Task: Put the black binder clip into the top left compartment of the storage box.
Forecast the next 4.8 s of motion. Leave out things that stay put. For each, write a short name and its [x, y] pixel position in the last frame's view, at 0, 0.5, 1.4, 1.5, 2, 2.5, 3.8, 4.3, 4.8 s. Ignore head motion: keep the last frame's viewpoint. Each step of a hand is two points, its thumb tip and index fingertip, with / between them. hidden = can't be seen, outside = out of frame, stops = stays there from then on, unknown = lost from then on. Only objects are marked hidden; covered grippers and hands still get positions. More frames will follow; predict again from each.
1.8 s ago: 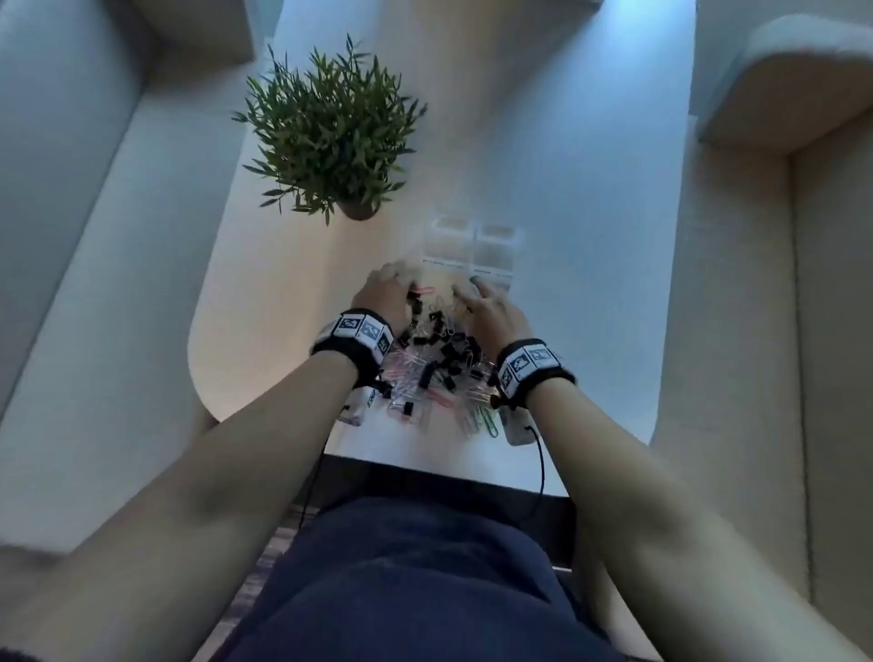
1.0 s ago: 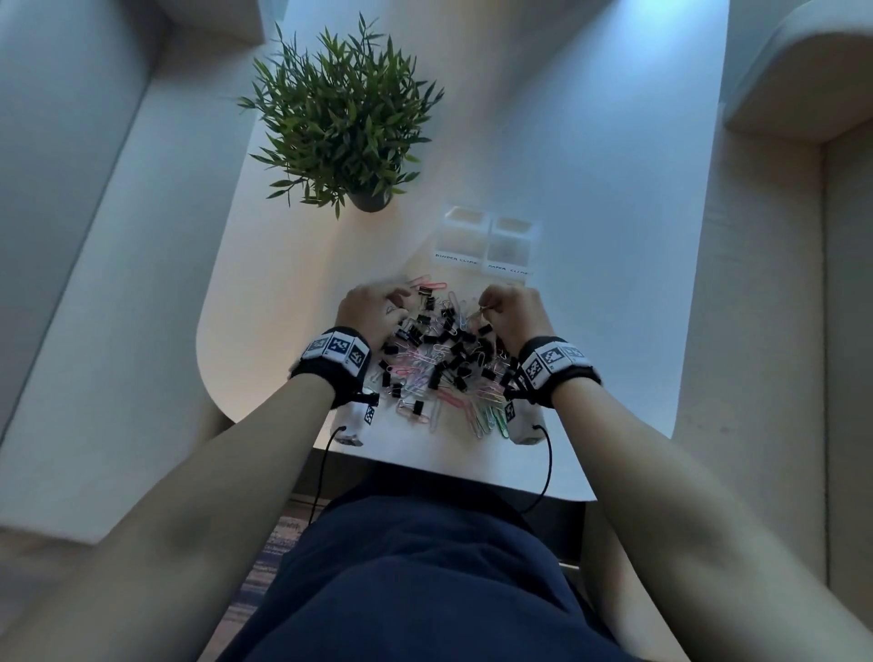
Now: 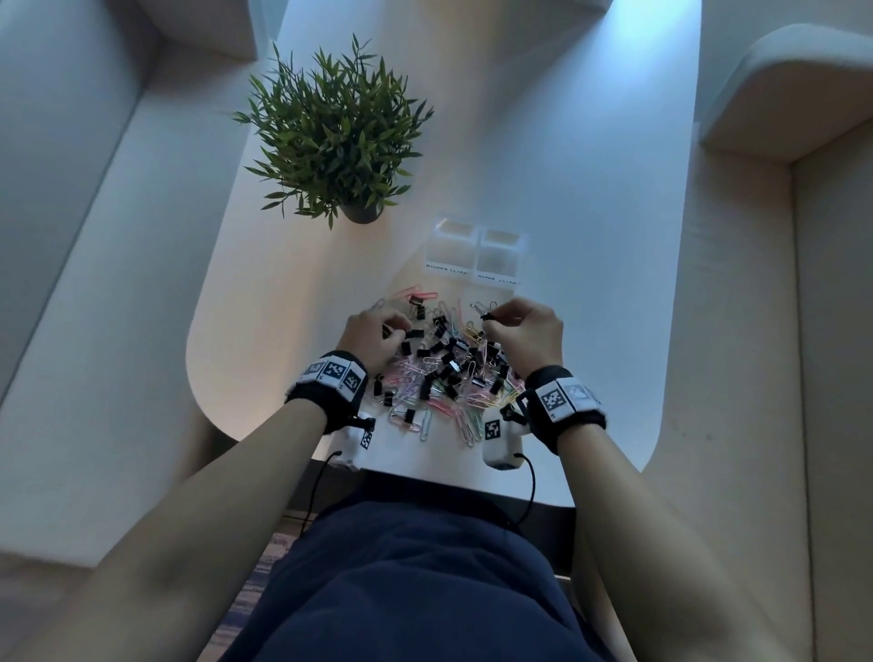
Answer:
black binder clip: [487, 317] [462, 236] hidden hidden hidden hidden hidden hidden hidden
black binder clip: hidden hidden hidden hidden [411, 313] [445, 238] hidden hidden hidden
black binder clip: hidden hidden hidden hidden [454, 325] [461, 243] hidden hidden hidden
black binder clip: hidden hidden hidden hidden hidden hidden [422, 320] [451, 246] hidden
left hand: [403, 333]/[411, 331] [405, 249]/[414, 248] [417, 320]/[432, 298] [424, 324]/[432, 306] [418, 325]/[419, 314] [455, 253]/[451, 232] [336, 337]/[341, 330] [365, 372]/[353, 361] [363, 374]/[359, 361]
right hand: [486, 325]/[488, 317] [468, 238]/[459, 231] [437, 330]/[433, 312] [438, 327]/[436, 319] [449, 333]/[451, 326] [457, 252]/[464, 239] [423, 326]/[426, 320] [452, 252]/[453, 243] [485, 297]/[485, 285]

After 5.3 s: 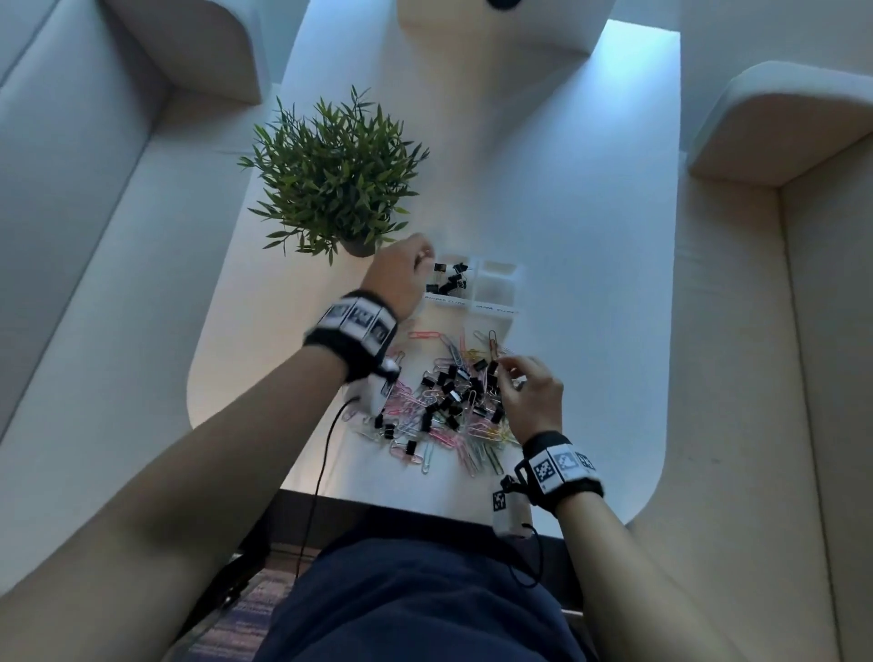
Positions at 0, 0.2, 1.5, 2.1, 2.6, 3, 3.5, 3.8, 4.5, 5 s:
black binder clip: [420, 259] [460, 278] hidden hidden hidden hidden hidden hidden hidden hidden
black binder clip: hidden hidden hidden hidden [375, 370] [362, 367] [442, 273] hidden hidden hidden
left hand: [428, 259]/[431, 262] [458, 287]/[461, 272] [420, 359]/[421, 356] [379, 344]/[368, 348] [385, 377]/[376, 367] [377, 371]/[372, 364] [452, 282]/[443, 273] [450, 305]/[464, 284] [447, 385]/[456, 368] [435, 374]/[443, 359]
right hand: [499, 373]/[496, 365] [483, 377]/[480, 367] [464, 389]/[457, 391] [470, 388]/[458, 388] [459, 355]/[461, 347] [470, 299]/[475, 292] [504, 297]/[501, 280] [520, 366]/[515, 352] [502, 375]/[501, 358] [480, 365]/[475, 359]

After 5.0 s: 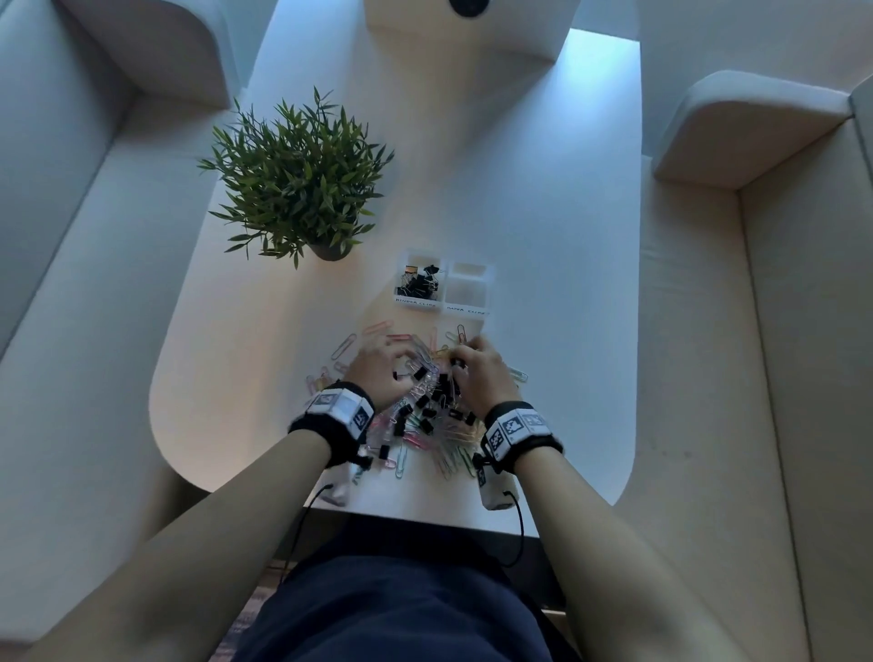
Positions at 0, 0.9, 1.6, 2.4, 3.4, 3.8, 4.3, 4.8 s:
black binder clip: [457, 362] [458, 362] [469, 331] hidden hidden hidden hidden hidden
black binder clip: hidden hidden hidden hidden hidden [432, 380] [461, 356] [431, 276]
left hand: [407, 377]/[415, 361] [377, 374]/[379, 355] [380, 390]/[388, 352] [428, 287]/[435, 277] [400, 342]/[399, 324] [384, 387]/[387, 373] [380, 356]/[385, 339] [420, 260]/[430, 267]
right hand: [452, 366]/[447, 360] [460, 370]/[457, 359] [475, 335]/[474, 321] [467, 359]/[459, 343] [456, 371]/[454, 347] [427, 381]/[425, 385] [448, 361]/[443, 348] [437, 291]/[434, 260]

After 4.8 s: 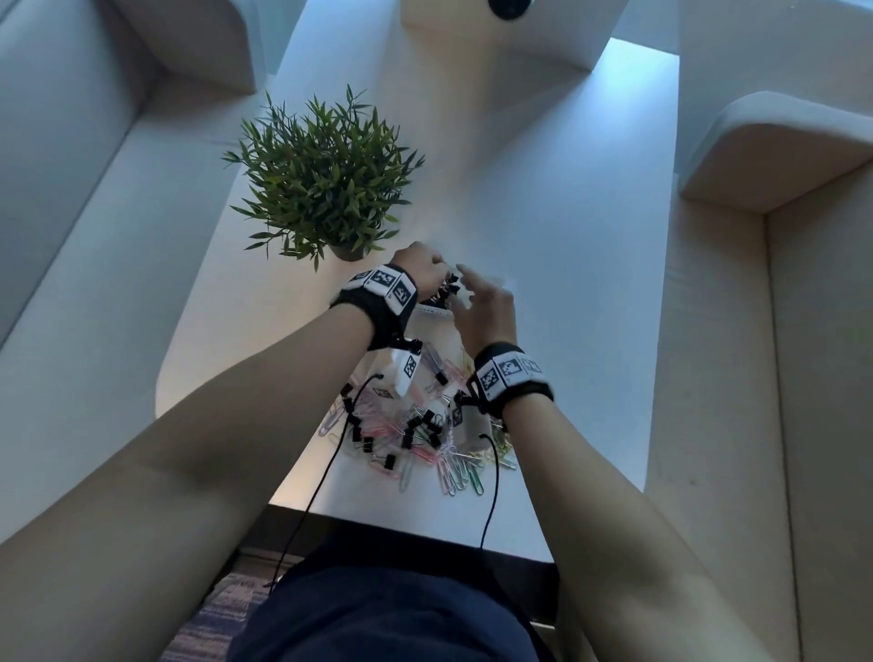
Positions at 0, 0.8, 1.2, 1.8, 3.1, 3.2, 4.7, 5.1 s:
black binder clip: hidden hidden [343, 369] hidden [321, 381] [334, 355] hidden hidden
left hand: [442, 269]/[450, 276] [345, 407]/[359, 393] [348, 379]/[350, 361] [340, 388]/[335, 403] [362, 379]/[361, 361] [376, 350]/[376, 340] [409, 399]/[409, 401] [413, 378]/[421, 359]
right hand: [457, 302]/[456, 269] [444, 380]/[440, 381] [435, 420]/[430, 421] [447, 416]/[439, 419] [449, 289]/[447, 275] [465, 295]/[462, 282] [472, 392]/[477, 381] [456, 392]/[464, 385]

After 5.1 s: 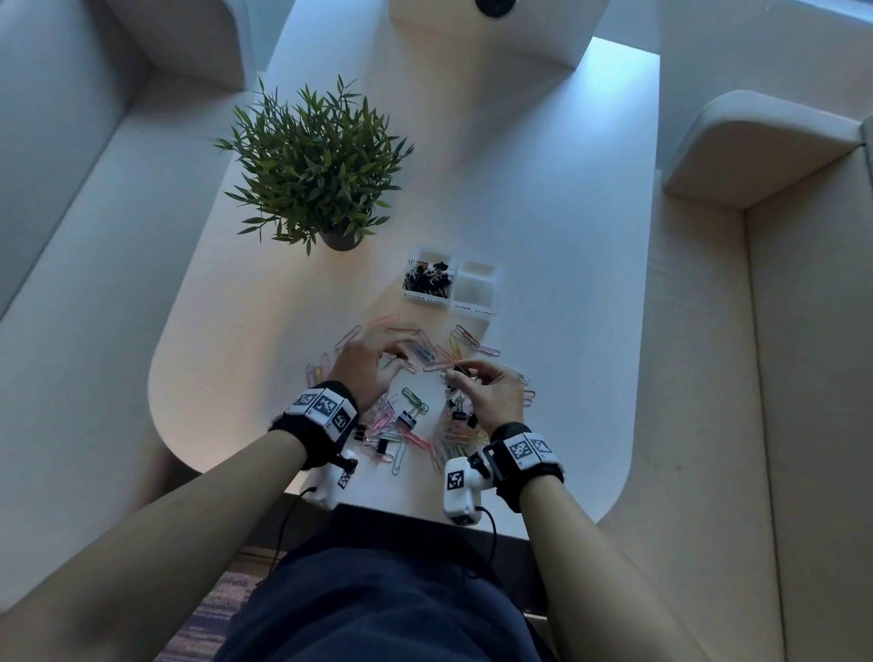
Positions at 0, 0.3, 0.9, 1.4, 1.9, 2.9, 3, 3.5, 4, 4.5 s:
black binder clip: hidden hidden [457, 383] [459, 382] [461, 296] hidden hidden hidden hidden hidden
left hand: [405, 362]/[413, 344] [414, 358]/[420, 361] [359, 353]/[363, 354] [353, 395]/[357, 381] [349, 383]/[349, 376] [430, 276]/[443, 272] [437, 286]/[449, 276] [451, 409]/[454, 412] [455, 420]/[463, 411] [426, 413]/[436, 418]
right hand: [446, 375]/[454, 369] [441, 369]/[447, 365] [461, 385]/[454, 371] [459, 384]/[457, 382] [444, 300]/[450, 293] [512, 385]/[507, 365] [499, 401]/[499, 377] [488, 392]/[481, 388] [471, 399]/[470, 390] [477, 398]/[477, 393]

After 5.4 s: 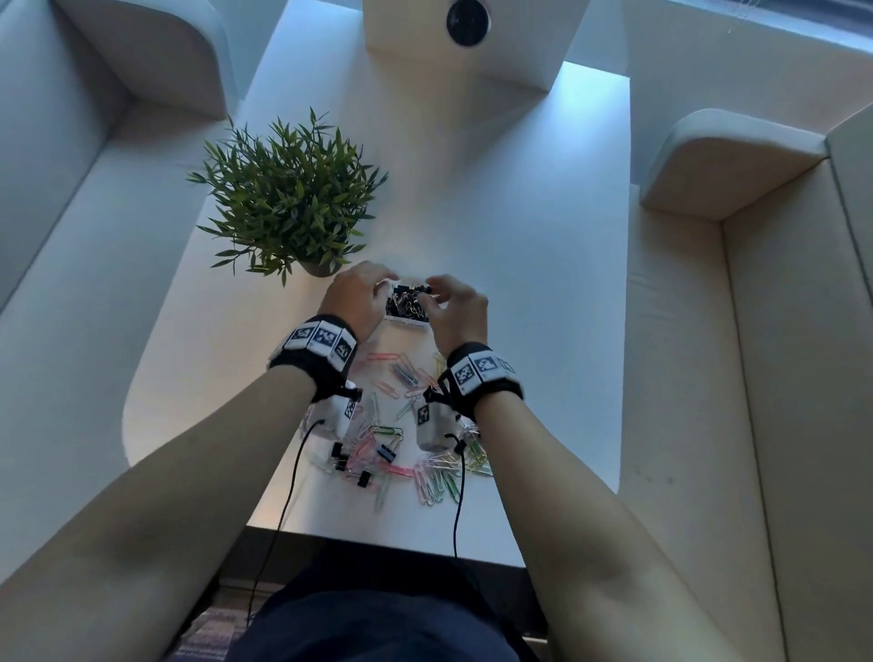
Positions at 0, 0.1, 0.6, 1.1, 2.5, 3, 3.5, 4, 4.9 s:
black binder clip: hidden hidden [485, 431] [481, 417] [473, 361] [420, 283] hidden hidden hidden
black binder clip: hidden hidden [341, 465] [337, 457] [319, 420] [402, 281] hidden hidden hidden
left hand: [383, 285]/[394, 281] [369, 305]/[381, 296] [336, 474]/[343, 468] [333, 464]/[340, 459] [316, 439]/[325, 424] [411, 290]/[409, 282] [402, 362]/[411, 346] [370, 481]/[367, 483] [390, 450]/[396, 443]
right hand: [421, 298]/[427, 284] [419, 298]/[428, 276] [479, 447]/[474, 411] [474, 428]/[471, 414] [468, 368]/[460, 357] [420, 283]/[415, 280] [484, 433]/[476, 412] [475, 430]/[473, 408] [480, 425]/[481, 419]

